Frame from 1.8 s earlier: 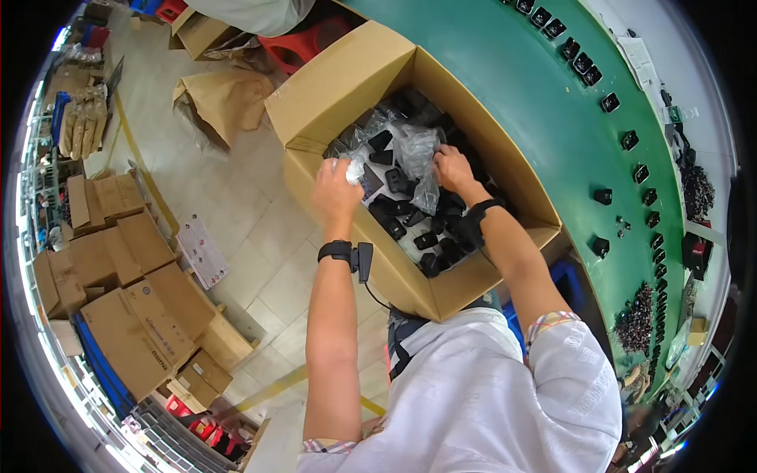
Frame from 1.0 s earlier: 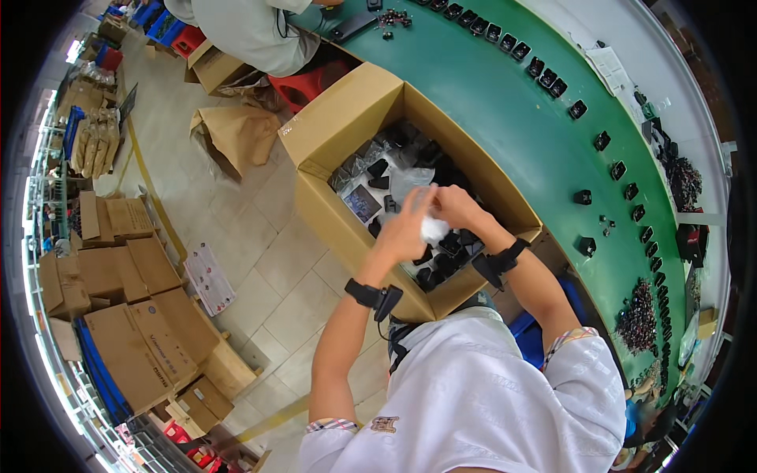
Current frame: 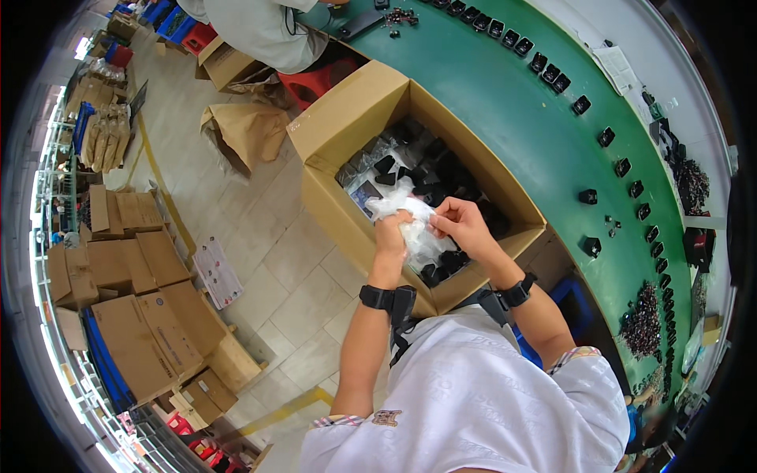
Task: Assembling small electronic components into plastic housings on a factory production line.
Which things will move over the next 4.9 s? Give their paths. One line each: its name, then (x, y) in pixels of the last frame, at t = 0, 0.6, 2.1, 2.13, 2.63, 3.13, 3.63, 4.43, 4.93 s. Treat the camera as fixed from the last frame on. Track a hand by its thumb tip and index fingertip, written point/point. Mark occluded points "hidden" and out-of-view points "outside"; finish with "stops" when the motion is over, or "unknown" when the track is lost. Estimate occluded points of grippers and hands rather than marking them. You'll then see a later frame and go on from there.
crumpled white plastic wad: (408, 218) (398, 199) (407, 213) (392, 208) (373, 216) (374, 212) (371, 214) stops
bunch of clear plastic bags: (418, 234) (414, 214) hidden hidden hidden hidden hidden hidden hidden
left hand: (410, 216)/(410, 196) (407, 201)/(395, 192) (410, 217)/(407, 207) (398, 216)/(395, 206) (372, 218)/(372, 207) (369, 215)/(371, 203) stops
right hand: (430, 220)/(434, 220) (417, 214)/(414, 201) (409, 223)/(397, 223) (410, 227)/(396, 226) (429, 167)/(427, 146) (443, 185)/(448, 169) (433, 168)/(441, 167) (456, 195)/(455, 199) (465, 196)/(467, 183)

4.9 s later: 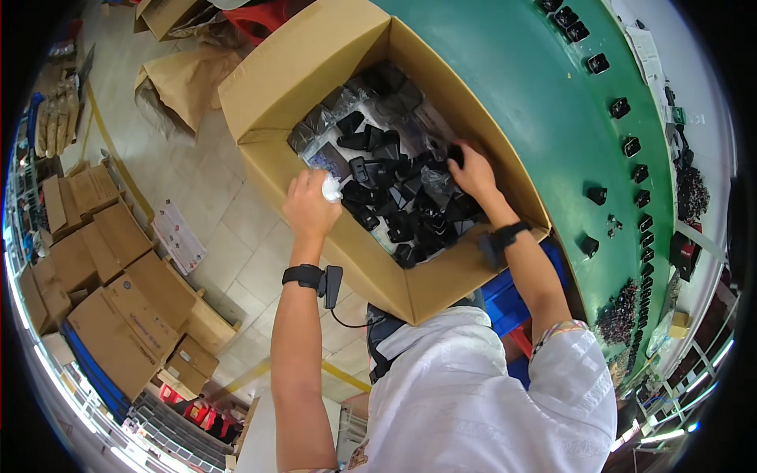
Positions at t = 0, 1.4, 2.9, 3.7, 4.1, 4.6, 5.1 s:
bunch of clear plastic bags: (420, 127) (402, 250) (407, 127) (407, 114) (388, 167) (378, 108) (378, 106)
right hand: (452, 162)/(457, 145) (426, 215)/(427, 214) (421, 115)/(427, 106) (428, 100)/(428, 99) (408, 147)/(407, 146) (389, 93)/(392, 94) (394, 102)/(401, 98)

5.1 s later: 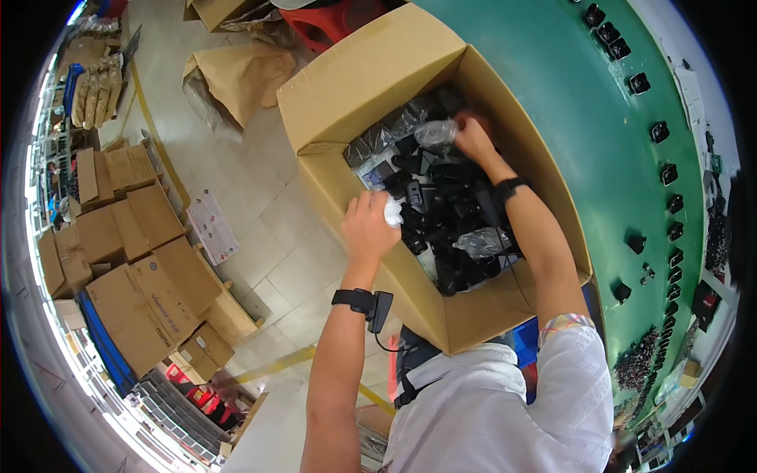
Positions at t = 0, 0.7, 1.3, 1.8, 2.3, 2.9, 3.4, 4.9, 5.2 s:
bunch of clear plastic bags: (436, 134) (438, 133) (485, 119) (404, 134) (424, 148) (402, 134) (433, 118) (484, 156) (410, 129)
right hand: (449, 128)/(456, 125) (456, 114)/(453, 103) (479, 119)/(475, 111) (429, 129)/(428, 120) (441, 163)/(440, 154) (427, 125)/(427, 126) (448, 115)/(452, 108) (467, 170)/(463, 168) (420, 133)/(425, 121)

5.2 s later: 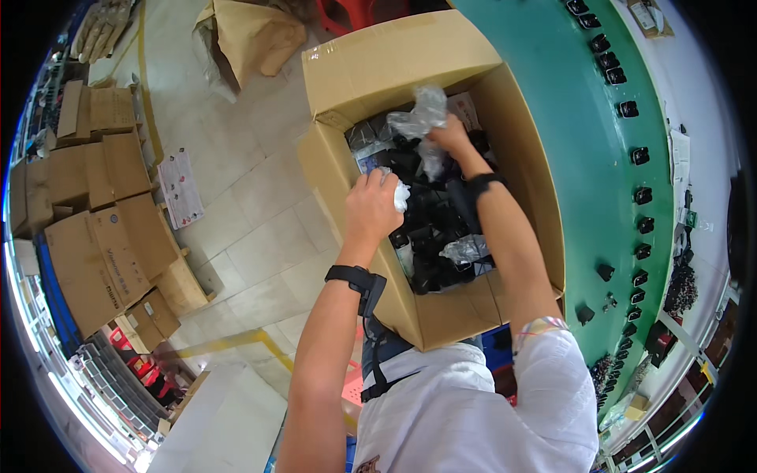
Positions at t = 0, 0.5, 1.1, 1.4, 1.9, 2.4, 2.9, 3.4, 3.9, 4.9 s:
crumpled white plastic wad: (401, 196) (413, 195) (416, 194) (413, 194) (417, 193) (409, 197) (420, 195) stops
bunch of clear plastic bags: (423, 124) (481, 154) (488, 200) (467, 197) (477, 169) (388, 134) (483, 174) (489, 200) (453, 148) (368, 140)
right hand: (433, 130)/(439, 121) (469, 167)/(464, 156) (494, 203)/(495, 191) (483, 189)/(481, 167) (475, 163)/(470, 157) (412, 131)/(414, 129) (474, 171)/(469, 168) (496, 200)/(498, 189) (466, 144)/(466, 136) (382, 141)/(383, 135)

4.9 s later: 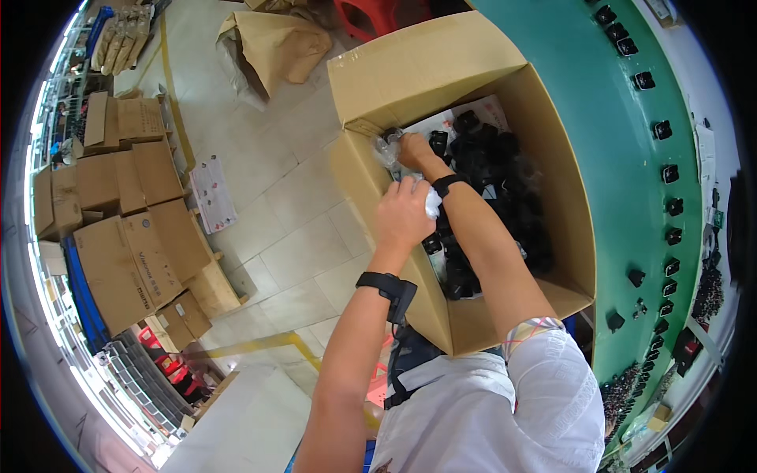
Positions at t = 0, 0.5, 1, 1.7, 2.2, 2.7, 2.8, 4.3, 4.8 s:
crumpled white plastic wad: (433, 203) (433, 203) (430, 197) (427, 190) (428, 189) (436, 189) (434, 189) (426, 185) (462, 302)
bunch of clear plastic bags: (389, 150) (502, 211) (485, 221) (504, 227) (540, 216) (498, 204) (505, 201) (541, 227) (476, 252)
left hand: (422, 209)/(426, 192) (422, 208)/(426, 191) (419, 201)/(424, 184) (418, 194)/(420, 175) (425, 192)/(426, 174) (424, 196)/(427, 177) (423, 196)/(426, 177) (425, 193)/(424, 172) (462, 311)/(467, 280)
right hand: (402, 150)/(404, 144) (502, 213)/(498, 209) (503, 217)/(506, 211) (516, 214)/(507, 183) (534, 219)/(529, 210) (515, 205)/(513, 195) (516, 203)/(515, 188) (540, 243)/(535, 232) (474, 267)/(470, 255)

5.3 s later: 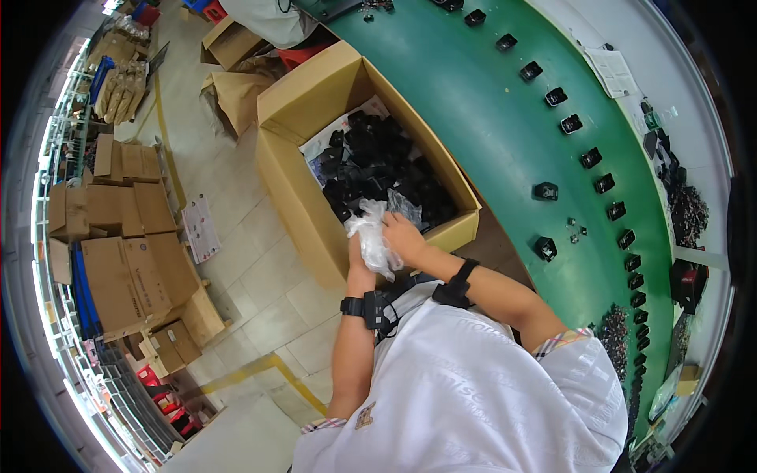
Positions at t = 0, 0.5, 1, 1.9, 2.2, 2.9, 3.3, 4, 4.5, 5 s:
crumpled white plastic wad: (373, 240) (373, 252) (381, 263) (352, 242) (355, 215) (365, 216) (367, 202) (379, 190) (385, 234) (384, 228)
small clear plastic bag: hidden hidden (419, 164) (371, 187) (360, 190) hidden hidden hidden hidden hidden
left hand: (364, 226)/(370, 223) (369, 248)/(364, 241) (377, 259)/(381, 248) (343, 230)/(350, 217) (358, 205)/(370, 199) (360, 205)/(370, 197) (366, 206)/(383, 199) (377, 179)/(388, 176) (382, 237)/(381, 222) (378, 202)/(391, 198)
right hand: (386, 241)/(383, 228) (418, 186)/(414, 181) (430, 178)/(432, 172) (401, 203)/(399, 190) (371, 229)/(370, 221) (397, 242)/(384, 214) (376, 229)/(367, 219) (388, 217)/(384, 202) (394, 251)/(379, 208) (381, 219)/(380, 211)

